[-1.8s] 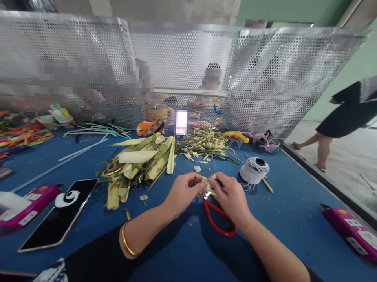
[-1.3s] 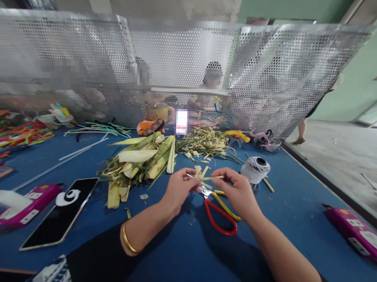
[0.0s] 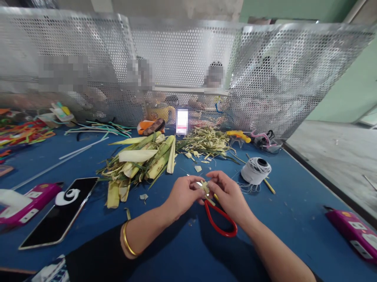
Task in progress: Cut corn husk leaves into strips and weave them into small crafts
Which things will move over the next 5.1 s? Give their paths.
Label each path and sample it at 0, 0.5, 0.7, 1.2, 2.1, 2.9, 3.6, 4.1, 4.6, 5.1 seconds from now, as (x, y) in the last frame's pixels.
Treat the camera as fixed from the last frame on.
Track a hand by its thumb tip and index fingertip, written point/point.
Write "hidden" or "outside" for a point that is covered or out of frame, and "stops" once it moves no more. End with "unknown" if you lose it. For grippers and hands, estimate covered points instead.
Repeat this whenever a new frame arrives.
woven corn husk cross: (206, 189) (208, 198) (211, 199) (213, 198) (198, 180) (198, 177) (200, 179) (203, 190) (206, 190) (200, 181)
left hand: (207, 194)/(207, 184) (204, 200)/(206, 177) (212, 206)/(212, 206) (223, 204)/(213, 211) (205, 178)/(200, 185) (206, 178)/(203, 183) (205, 178)/(203, 180) (212, 179)/(206, 191) (212, 185)/(207, 195) (207, 178)/(203, 182)
right hand: (209, 183)/(206, 180) (205, 187)/(207, 194) (209, 184)/(210, 191) (210, 180)/(211, 187) (205, 185)/(209, 198) (201, 195)/(192, 188) (198, 202)/(191, 200) (206, 179)/(208, 187) (212, 173)/(213, 182) (202, 191)/(205, 203)

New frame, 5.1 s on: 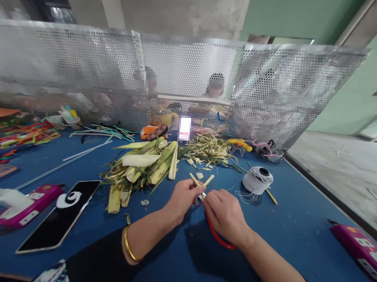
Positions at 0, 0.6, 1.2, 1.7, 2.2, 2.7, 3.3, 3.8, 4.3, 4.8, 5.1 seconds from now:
woven corn husk cross: (202, 188) (210, 201) (206, 196) (203, 180) (204, 186) (201, 187) (204, 190) (199, 179) (200, 188) (193, 198) (194, 199)
yellow-green stick: (272, 197) (272, 197) (272, 197) (272, 197) (272, 197) (272, 197) (272, 197) (273, 182) (274, 172) (283, 166) (282, 176)
left hand: (210, 186)/(205, 189) (217, 205)/(211, 214) (213, 191)/(208, 202) (211, 185)/(209, 182) (207, 191)/(207, 183) (201, 187)/(205, 183) (209, 190)/(207, 190) (201, 177)/(201, 177) (200, 189)/(201, 192) (192, 201)/(194, 201) (193, 199)/(194, 201)
right hand: (205, 199)/(208, 211) (208, 190)/(213, 197) (212, 184)/(215, 192) (221, 184)/(220, 190) (203, 199)/(207, 216) (211, 188)/(212, 189) (207, 198)/(205, 208) (271, 172)/(268, 169) (277, 185)/(273, 187) (284, 177)/(279, 177) (268, 182)/(265, 180)

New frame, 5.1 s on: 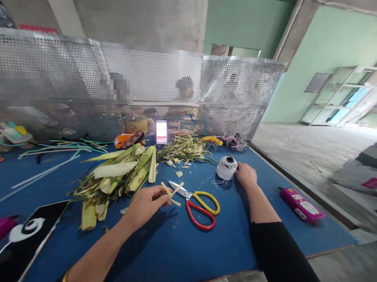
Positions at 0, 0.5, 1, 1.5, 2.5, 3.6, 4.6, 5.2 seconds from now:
woven corn husk cross: (171, 195) (177, 194) (178, 198) (171, 203) stops
pale corn husk leaf: (114, 169) (114, 169) (114, 169) (123, 169) (161, 180) (165, 179) (188, 166) (196, 170)
wide torn corn husk piece: hidden hidden hidden hidden hidden hidden (172, 183) (126, 174)
yellow-green stick: (244, 161) (243, 175) stops
thin green husk strip: hidden (244, 142) (187, 175) (192, 173) stops
left hand: (171, 195)/(173, 197) (173, 200)/(177, 195) (179, 212)/(178, 185) (130, 173)/(130, 165) (165, 164)/(167, 170) (172, 172)/(166, 181) (164, 168)/(165, 172) (131, 154)/(126, 152)
right hand: (237, 168)/(235, 167) (250, 154)/(251, 151) (206, 176)/(208, 174) (201, 180)/(203, 178) (165, 179)/(172, 184) (172, 181)/(175, 178) (191, 167)/(188, 167) (193, 164)/(190, 163)

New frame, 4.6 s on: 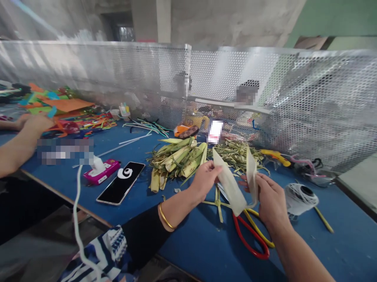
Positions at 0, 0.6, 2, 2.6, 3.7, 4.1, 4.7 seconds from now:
red and yellow scissors: (249, 226) (249, 226) (249, 226) (249, 226) (242, 217) (268, 236) (283, 217)
pale corn husk leaf: (252, 174) (260, 182) (235, 158) (300, 165) (226, 180) (224, 172) (228, 179)
wide torn corn husk piece: (230, 185) (188, 159) (191, 164) stops
left hand: (223, 167)/(223, 170) (194, 142)/(191, 140) (228, 143)/(224, 148) (232, 149)/(229, 154) (236, 169)/(236, 172) (234, 164)/(236, 167) (242, 170)/(241, 173)
right hand: (251, 177)/(245, 175) (252, 174)/(249, 172) (246, 176)/(247, 180) (324, 167)/(324, 174) (259, 239)/(246, 213) (279, 251)/(262, 221) (267, 218)/(268, 198)

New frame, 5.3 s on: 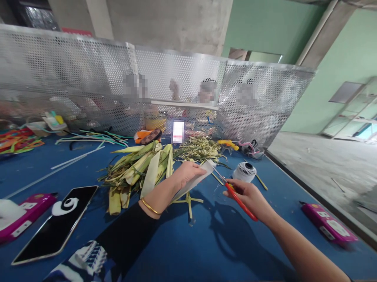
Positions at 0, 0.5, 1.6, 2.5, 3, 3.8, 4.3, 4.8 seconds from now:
red and yellow scissors: (233, 193) (231, 201) stops
pale corn husk leaf: (196, 179) (194, 176) (210, 197) (212, 194) (209, 191) (206, 196) (205, 188) (204, 190)
left hand: (207, 173)/(205, 175) (204, 160)/(202, 162) (208, 163)/(210, 167) (209, 164)/(209, 170) (207, 160)/(207, 166) (206, 161)/(206, 170) (206, 160)/(205, 170) (203, 160)/(203, 168)
right hand: (222, 193)/(221, 187) (229, 198)/(226, 188) (211, 163)/(212, 166) (212, 164)/(213, 169) (208, 166)/(211, 170) (210, 166)/(210, 169) (210, 166)/(210, 170) (209, 169)/(208, 172)

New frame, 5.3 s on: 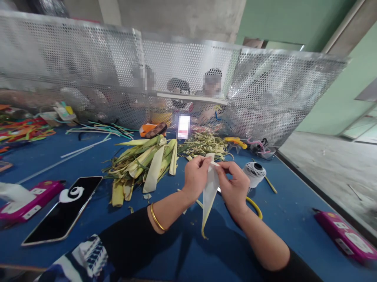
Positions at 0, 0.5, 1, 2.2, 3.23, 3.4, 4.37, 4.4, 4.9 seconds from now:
pale corn husk leaf: (210, 190) (233, 192) (281, 199) (200, 178) (202, 160) (202, 159) (204, 162) (204, 162) (212, 162)
narrow torn corn husk piece: hidden hidden (174, 162) (169, 171) stops
right hand: (218, 165)/(215, 168) (241, 208)/(243, 197) (260, 183)/(259, 182) (205, 184)/(200, 184) (210, 178)/(206, 178) (210, 178)/(206, 179) (213, 173)/(215, 176) (213, 173)/(215, 176) (214, 173)/(217, 171)

